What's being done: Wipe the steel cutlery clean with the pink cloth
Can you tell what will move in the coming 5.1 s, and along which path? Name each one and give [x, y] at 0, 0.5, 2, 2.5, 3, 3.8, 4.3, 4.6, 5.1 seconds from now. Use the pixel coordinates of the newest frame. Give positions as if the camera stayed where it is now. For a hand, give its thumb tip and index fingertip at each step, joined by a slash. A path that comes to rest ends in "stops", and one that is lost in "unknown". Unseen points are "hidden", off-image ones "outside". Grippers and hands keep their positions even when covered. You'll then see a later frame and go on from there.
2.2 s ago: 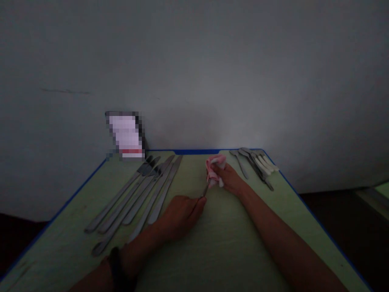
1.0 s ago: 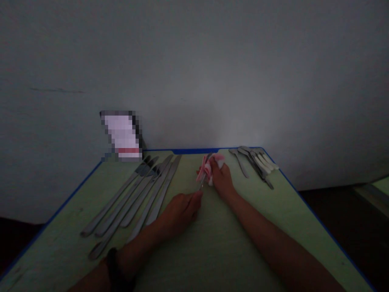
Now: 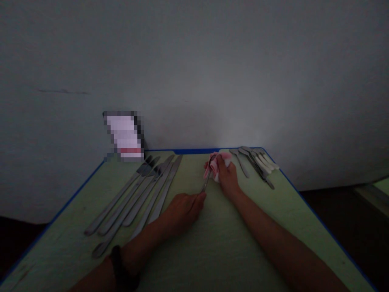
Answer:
pink and white cloth: [215, 165] [206, 172] [218, 163] [215, 163] [212, 164] [212, 171] [214, 167] [213, 167] [206, 174]
left hand: [205, 198]/[199, 214] [203, 195]/[198, 211] [198, 186]/[201, 200] [198, 185]/[202, 180] [199, 186]/[203, 174] [201, 189]/[204, 181] [205, 190]/[207, 194] [204, 191]/[205, 204] [204, 190]/[203, 204]
right hand: [219, 157]/[211, 162] [210, 161]/[201, 168] [220, 158]/[215, 156] [222, 156]/[216, 159] [214, 161]/[211, 164] [211, 164]/[210, 166] [223, 155]/[213, 160] [221, 156]/[212, 161] [213, 161]/[205, 166]

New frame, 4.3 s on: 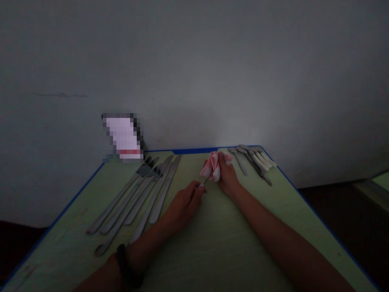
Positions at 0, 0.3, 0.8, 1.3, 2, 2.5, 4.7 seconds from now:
pink and white cloth: [213, 165] [212, 166] [205, 173] [212, 166] [210, 168] [211, 168] [205, 193]
left hand: [203, 188]/[206, 192] [203, 190]/[204, 202] [203, 188]/[202, 202] [204, 190]/[202, 202] [205, 189]/[202, 202] [208, 200]/[206, 208] unknown
right hand: [221, 153]/[211, 159] [219, 155]/[210, 160] [211, 159]/[203, 165] [221, 157]/[210, 161] [219, 156]/[211, 160] [216, 157]/[212, 160] [199, 194]/[199, 197]

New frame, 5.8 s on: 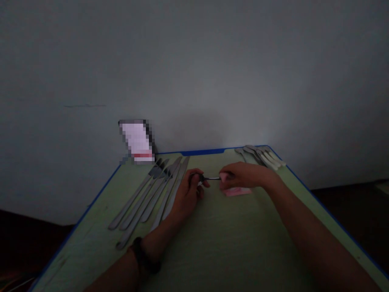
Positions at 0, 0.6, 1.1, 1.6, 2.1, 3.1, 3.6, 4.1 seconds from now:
pink and white cloth: [233, 187] [226, 191] [215, 187] [228, 199] [231, 201] [221, 198] [241, 191] [224, 200]
steel spoon: [218, 178] [216, 184] [213, 183] [221, 187] [221, 188] [216, 188] [221, 185] [216, 189]
left hand: [200, 176]/[202, 174] [200, 176]/[203, 175] [198, 177]/[202, 176] [208, 184]/[209, 192] [207, 185]/[211, 193] [206, 182]/[206, 193] stops
right hand: [222, 189]/[227, 186] [221, 184]/[227, 187] [213, 180]/[212, 177] [218, 187]/[223, 191] [216, 196]/[217, 192] [207, 191]/[217, 194] [227, 187]/[230, 193] [212, 191]/[218, 192]

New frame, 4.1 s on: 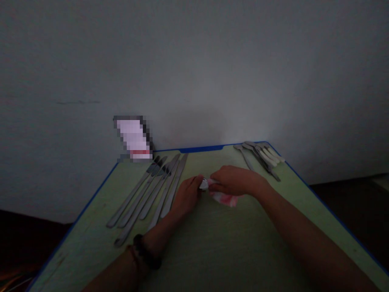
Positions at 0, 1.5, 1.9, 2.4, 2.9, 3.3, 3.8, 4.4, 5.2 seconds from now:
pink and white cloth: [222, 196] [257, 180] [249, 185] [228, 194] [230, 187] [222, 178] [224, 156] [223, 160] [219, 168]
steel spoon: [214, 186] [218, 174] [214, 176] [214, 180] [199, 169] [189, 171] [206, 173] [202, 171] [209, 176]
left hand: [203, 177]/[202, 191] [196, 171]/[199, 181] [191, 168]/[196, 177] [199, 170]/[201, 183] [193, 168]/[194, 173] [191, 169]/[195, 173] [205, 179]/[209, 184] [203, 177]/[209, 177] [210, 183]/[212, 186]
right hand: [210, 188]/[217, 188] [242, 174]/[242, 180] [234, 179]/[237, 184] [215, 187]/[222, 191] [216, 180]/[220, 186] [212, 167]/[212, 173] [231, 146]/[225, 145] [228, 148]/[225, 147] [222, 152]/[213, 156]

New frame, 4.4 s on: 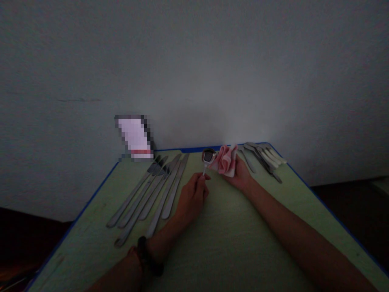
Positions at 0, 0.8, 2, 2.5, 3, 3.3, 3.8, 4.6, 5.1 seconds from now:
pink and white cloth: [225, 161] [221, 169] hidden [197, 177] stops
steel spoon: [204, 172] [210, 177] [200, 170] [207, 173] [220, 177] [247, 166] [251, 158] hidden hidden
left hand: [205, 177]/[210, 178] [212, 184]/[213, 187] [202, 177]/[205, 186] [208, 185]/[212, 189] [219, 187]/[220, 192] [222, 189]/[224, 193] [221, 191]/[222, 198] [222, 193]/[222, 199] [223, 198]/[223, 203]
right hand: [230, 149]/[227, 148] [224, 153]/[215, 157] unknown

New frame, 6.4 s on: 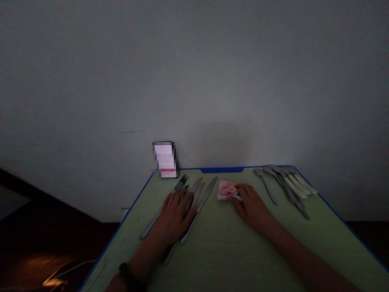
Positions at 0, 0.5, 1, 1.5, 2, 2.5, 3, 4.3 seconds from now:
pink and white cloth: [229, 191] [227, 190] [228, 192] [227, 190] [227, 189] [227, 188] [236, 187] [237, 187]
steel table knife: [199, 208] [199, 208] [199, 208] [199, 208] [199, 207] [202, 205] [211, 208] [222, 190]
left hand: [194, 211]/[194, 195] [197, 214]/[198, 194] [194, 210]/[197, 199] [195, 211]/[198, 202] [199, 218]/[201, 210] [200, 216]/[201, 208] [195, 218]/[201, 216] [218, 206]/[218, 191]
right hand: [235, 200]/[233, 193] [234, 202]/[232, 194] [235, 202]/[232, 194] [232, 198]/[232, 191] [232, 198]/[233, 191] [234, 197]/[234, 191] [237, 196]/[232, 186] [244, 180]/[239, 180]

